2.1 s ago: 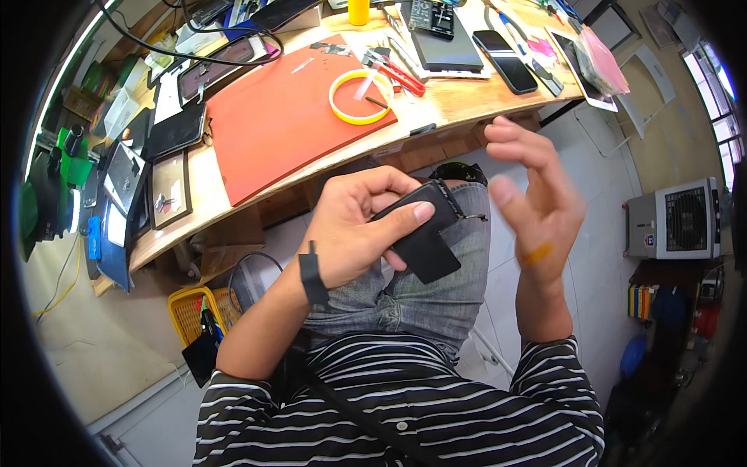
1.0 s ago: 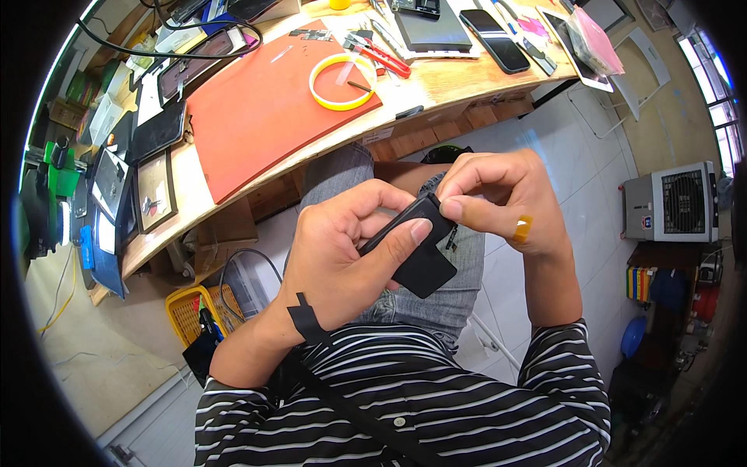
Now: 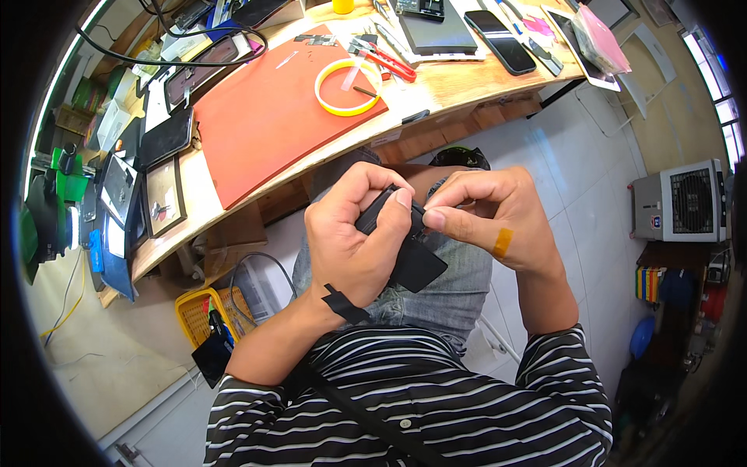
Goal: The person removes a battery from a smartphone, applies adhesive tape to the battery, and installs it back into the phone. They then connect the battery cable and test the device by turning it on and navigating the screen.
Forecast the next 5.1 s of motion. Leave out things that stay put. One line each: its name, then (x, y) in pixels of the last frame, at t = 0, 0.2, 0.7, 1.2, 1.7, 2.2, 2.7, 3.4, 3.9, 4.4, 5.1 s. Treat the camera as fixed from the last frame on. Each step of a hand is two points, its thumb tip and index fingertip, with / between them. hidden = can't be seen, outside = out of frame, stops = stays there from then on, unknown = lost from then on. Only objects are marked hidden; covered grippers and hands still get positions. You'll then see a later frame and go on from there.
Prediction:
black L-shaped phone battery: (404, 238) (407, 236) (420, 214) (419, 186) (388, 137) (362, 113) (357, 118) (341, 113) (373, 155) stops
black adhesive tape piece: (344, 306) (344, 306) (344, 306) (344, 306) (344, 306) (344, 306) (323, 243) (335, 251) (443, 170) (437, 173) (430, 173)
left hand: (402, 195)/(402, 192) (395, 191)/(398, 188) (412, 175)/(415, 167) (399, 186)/(407, 156) (395, 135)/(386, 122) (373, 112)/(349, 100) (365, 115)/(346, 104) (355, 107)/(336, 100) (394, 158)/(369, 127) (404, 163)/(371, 125) (416, 173)/(369, 123)
right hand: (431, 223)/(431, 218) (425, 209)/(427, 211) (429, 192)/(434, 189) (443, 177)/(444, 168) (482, 155)/(487, 127) (363, 248)/(371, 231) (354, 250)/(363, 239) (353, 275)/(360, 268) (451, 199)/(457, 193) (446, 199)/(451, 198) (445, 199)/(447, 195)

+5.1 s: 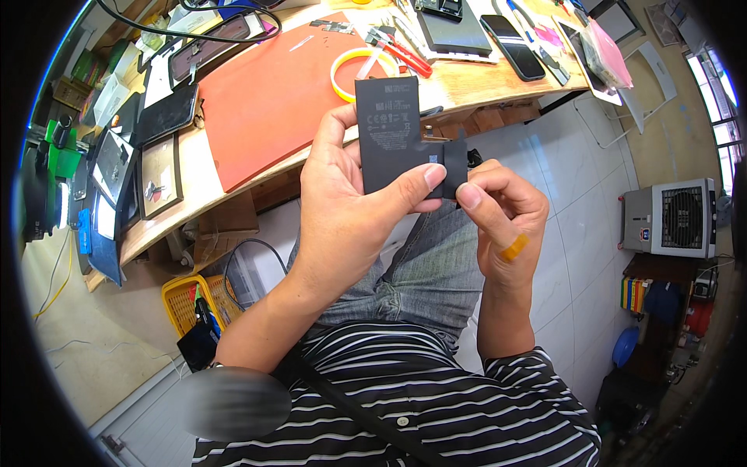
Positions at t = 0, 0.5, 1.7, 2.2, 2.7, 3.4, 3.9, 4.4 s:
black L-shaped phone battery: (393, 140) (392, 139) (395, 141) (395, 144) (394, 143) (410, 147) stops
black adhesive tape piece: (455, 167) (454, 166) (454, 170) (444, 176) (475, 188) (464, 179) (467, 179) (461, 180)
left hand: (440, 166)/(392, 113) (444, 168)/(390, 107) (441, 169)/(389, 107) (421, 158)/(389, 117) (417, 150)/(389, 115) (449, 177)/(406, 112) (444, 173)/(403, 113) (452, 184)/(404, 114)
right hand: (462, 194)/(464, 191) (462, 192)/(462, 189) (458, 197)/(459, 194) (455, 191)/(452, 186) (479, 187)/(489, 178) (477, 168)/(477, 164) stops

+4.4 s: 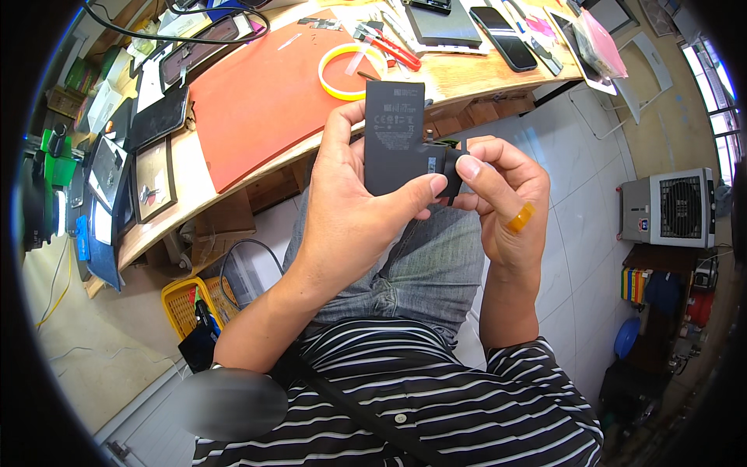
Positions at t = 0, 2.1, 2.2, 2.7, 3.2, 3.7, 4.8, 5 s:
black L-shaped phone battery: (399, 142) (385, 146) (384, 143) (389, 136) (390, 136) (391, 136) (395, 144) (393, 148)
left hand: (441, 176)/(391, 108) (411, 162)/(376, 118) (414, 164)/(377, 116) (428, 165)/(382, 101) unknown
right hand: (463, 156)/(463, 157) (460, 187)/(464, 175) (460, 184)/(461, 174) (457, 164)/(453, 154) (452, 159)/(449, 151) (452, 156)/(451, 149) (438, 166)/(443, 147) (443, 159)/(450, 153)

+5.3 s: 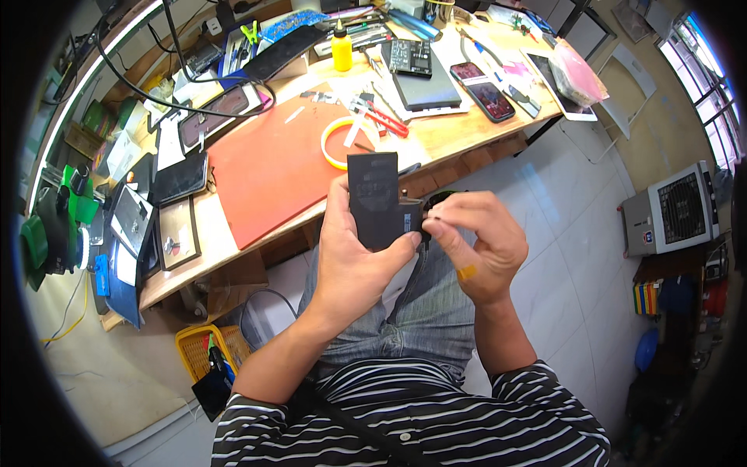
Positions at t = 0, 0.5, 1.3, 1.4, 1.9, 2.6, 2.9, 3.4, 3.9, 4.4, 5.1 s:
black L-shaped phone battery: (379, 205) (370, 192) (393, 207) (406, 216) (406, 222) (447, 211) (453, 206) (468, 214) (469, 210) (465, 215) (463, 205)
black adhesive tape piece: (423, 224) (416, 204) (430, 225) (445, 247) (354, 225) (401, 209) (407, 215) (425, 232) (425, 230) (423, 235) (420, 223)
left hand: (417, 235)/(382, 180) (414, 224)/(380, 169) (421, 240)/(401, 182) (413, 230)/(409, 186) (392, 192)/(424, 238) (387, 203)/(409, 212) (397, 204)/(410, 208) (421, 228)/(423, 223) (419, 226)/(421, 221) (422, 229)/(421, 218) (434, 241)/(421, 208)
right hand: (428, 224)/(435, 212) (421, 229)/(441, 172) (434, 207)/(432, 196) (456, 210)/(442, 176) (442, 215)/(419, 202) (471, 195)/(459, 196) (473, 190)/(466, 189) (454, 204)/(456, 200) (451, 197)/(458, 188) (448, 205)/(455, 190) (441, 201)/(451, 180)

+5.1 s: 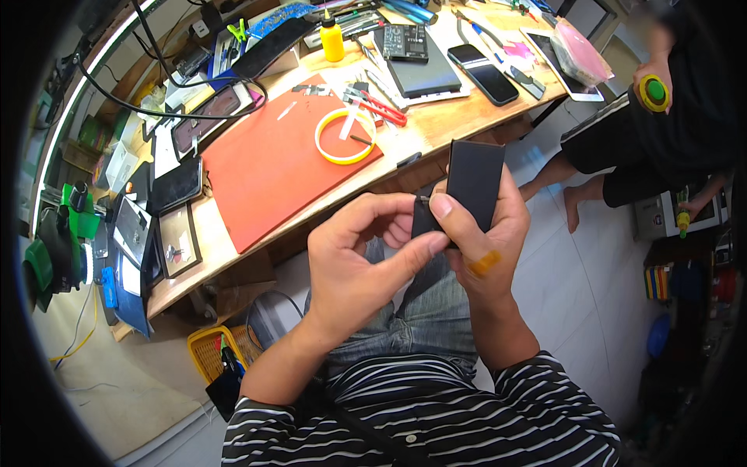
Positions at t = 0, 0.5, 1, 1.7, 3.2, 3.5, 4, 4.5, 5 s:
black L-shaped phone battery: (466, 198) (457, 206) (460, 196) (458, 195) (460, 205) (459, 200) (450, 204) (450, 205) (461, 190)
black adhesive tape piece: (420, 219) (412, 228) (410, 216) (406, 211) (412, 231) (409, 221) (401, 222) (398, 223) (415, 196)
left hand: (436, 239)/(420, 204) (404, 208)/(407, 203) (402, 224)/(399, 199) (394, 211)/(396, 207) (394, 209)/(407, 208) (404, 217)/(410, 201) (401, 220)/(400, 210) (393, 222)/(394, 214) (406, 217)/(408, 194)
right hand: (441, 196)/(452, 171) (449, 211)/(444, 184) (455, 198)/(448, 169) (448, 194)/(450, 167) (440, 194)/(449, 174) (441, 192)/(449, 176) (441, 192)/(443, 173) (438, 199)/(445, 171) (449, 174)/(459, 152)

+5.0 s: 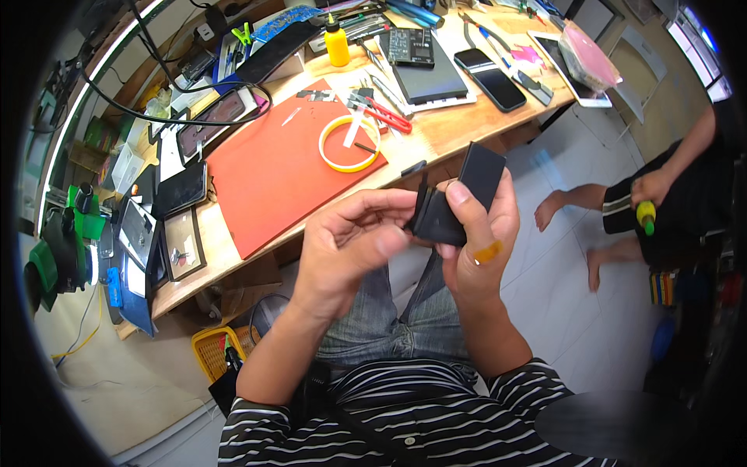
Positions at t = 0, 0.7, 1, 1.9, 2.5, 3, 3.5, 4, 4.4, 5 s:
black L-shaped phone battery: (465, 201) (263, 204) (259, 205) (255, 210) (258, 211) (256, 214) (254, 217) stops
black adhesive tape piece: (418, 208) (246, 186) (244, 191) (240, 202) (241, 202) (246, 198) (246, 201) (243, 212) stops
left hand: (408, 229)/(410, 205) (246, 204)/(238, 191) (248, 202)/(241, 192) (245, 211)/(240, 199) (245, 209)/(240, 200) (237, 211)/(241, 203) (232, 210)/(236, 208) (229, 212)/(238, 215) (229, 218)/(239, 218) (223, 212)/(237, 217)
right hand: (452, 186)/(463, 162) (262, 170)/(261, 139) (256, 187)/(258, 177) (250, 193)/(256, 192) (249, 190)/(252, 191) (257, 211)/(259, 199) (255, 212)/(258, 203) (258, 224)/(260, 209) stops

